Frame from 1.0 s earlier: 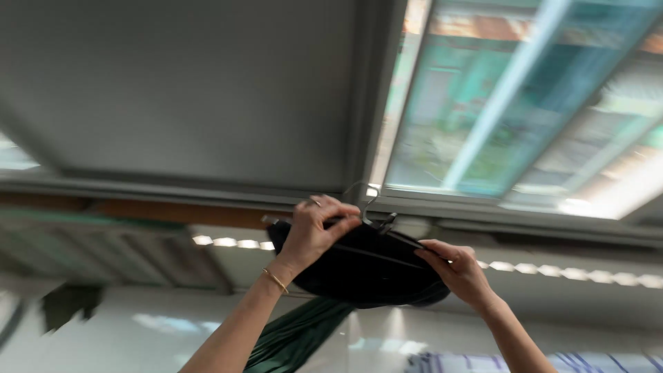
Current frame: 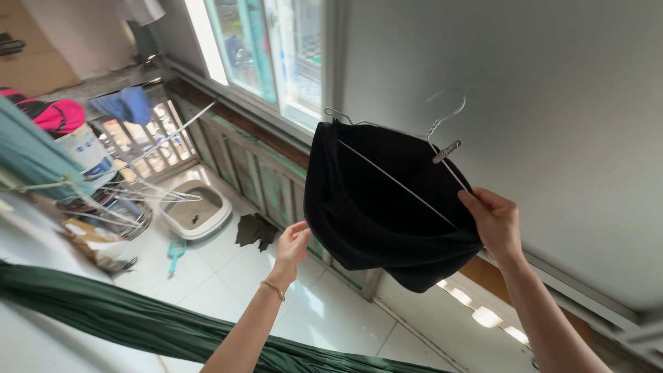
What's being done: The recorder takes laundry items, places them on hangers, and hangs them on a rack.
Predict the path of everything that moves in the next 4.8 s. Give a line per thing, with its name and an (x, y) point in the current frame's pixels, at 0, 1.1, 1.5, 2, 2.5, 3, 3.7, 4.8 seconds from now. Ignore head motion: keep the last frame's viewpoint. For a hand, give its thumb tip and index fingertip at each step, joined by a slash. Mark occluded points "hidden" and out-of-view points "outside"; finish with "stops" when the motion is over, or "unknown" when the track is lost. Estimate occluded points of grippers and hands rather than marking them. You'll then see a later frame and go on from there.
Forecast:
black shorts clipped to a wire hanger: (392, 205) (242, 146) (212, 123) (180, 96) (138, 45) outside outside outside
left hand: (308, 229)/(305, 223) (170, 111)/(183, 117) (135, 88)/(143, 93) (89, 51)/(98, 61) (38, 4)/(42, 9) outside outside (105, 25)/(104, 12)
right hand: (462, 195)/(458, 194) (285, 118)/(286, 118) (256, 105)/(261, 106) (234, 79)/(235, 86) outside/(162, 1) outside outside (113, 26)/(119, 24)

